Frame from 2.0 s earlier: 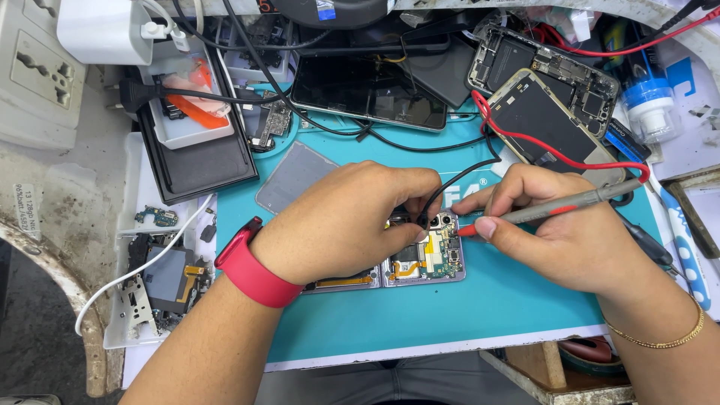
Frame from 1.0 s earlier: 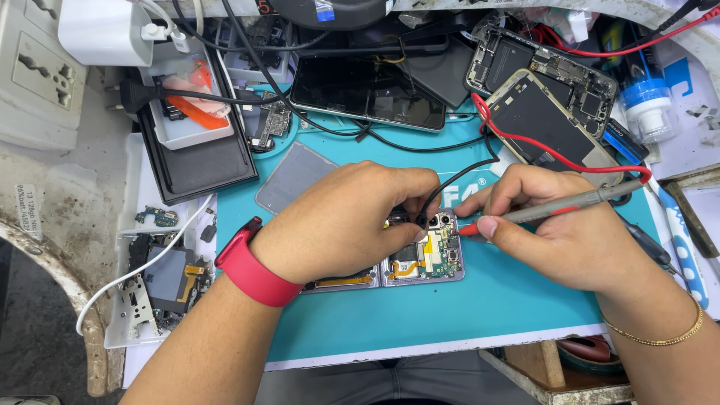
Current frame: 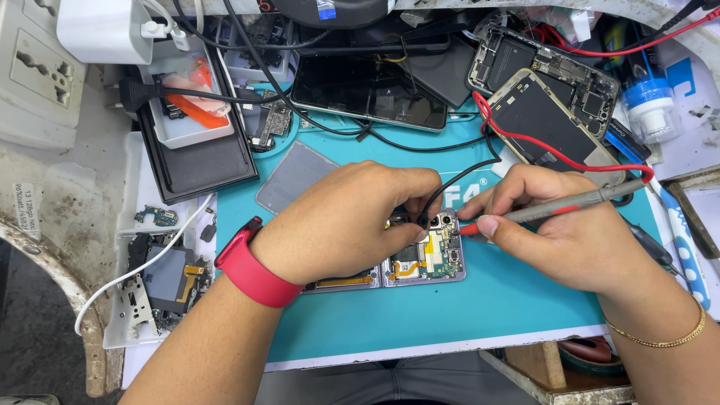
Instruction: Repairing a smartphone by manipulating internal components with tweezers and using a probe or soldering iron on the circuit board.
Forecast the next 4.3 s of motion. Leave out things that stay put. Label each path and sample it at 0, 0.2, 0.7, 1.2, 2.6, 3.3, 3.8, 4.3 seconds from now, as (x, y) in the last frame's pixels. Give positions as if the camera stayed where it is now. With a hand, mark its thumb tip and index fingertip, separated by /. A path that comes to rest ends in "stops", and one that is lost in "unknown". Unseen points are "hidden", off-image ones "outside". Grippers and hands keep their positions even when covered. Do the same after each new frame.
left hand: (409, 229)/(421, 224) (411, 230)/(422, 225) (411, 230)/(422, 225) (412, 231)/(423, 224) (411, 229)/(422, 224) (412, 234)/(421, 222) (421, 227)/(422, 219) (424, 230)/(420, 220)
right hand: (481, 221)/(497, 224) (481, 216)/(503, 222) (481, 217)/(501, 223) (480, 217)/(502, 222) (480, 217)/(501, 222) (486, 206)/(500, 209) (487, 202)/(518, 211) (483, 207)/(510, 214)

